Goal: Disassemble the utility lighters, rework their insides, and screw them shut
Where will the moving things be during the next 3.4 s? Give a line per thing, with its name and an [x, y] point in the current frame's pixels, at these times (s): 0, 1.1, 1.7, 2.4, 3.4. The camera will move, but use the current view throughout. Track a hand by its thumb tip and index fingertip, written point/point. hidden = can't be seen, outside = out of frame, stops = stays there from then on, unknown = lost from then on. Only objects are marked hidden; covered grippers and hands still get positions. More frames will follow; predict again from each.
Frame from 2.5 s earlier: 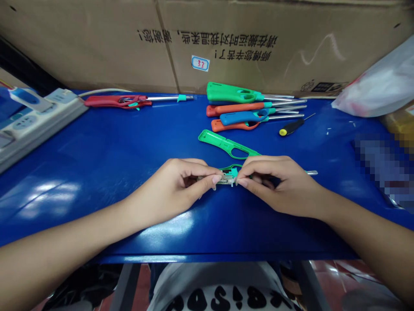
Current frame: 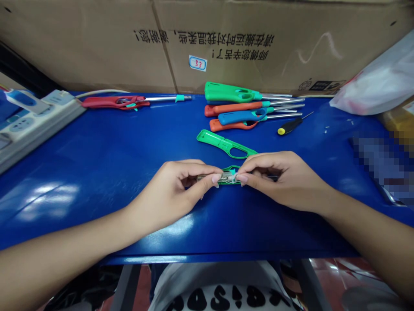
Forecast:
left hand: [224, 179]/[230, 180] [213, 178]/[218, 177] [214, 183]/[217, 181] [212, 175]/[218, 170] [212, 189]/[220, 169]
right hand: [237, 176]/[235, 182] [245, 164]/[241, 165] [241, 172]/[231, 170] [240, 184]/[230, 170] [247, 176]/[237, 162]

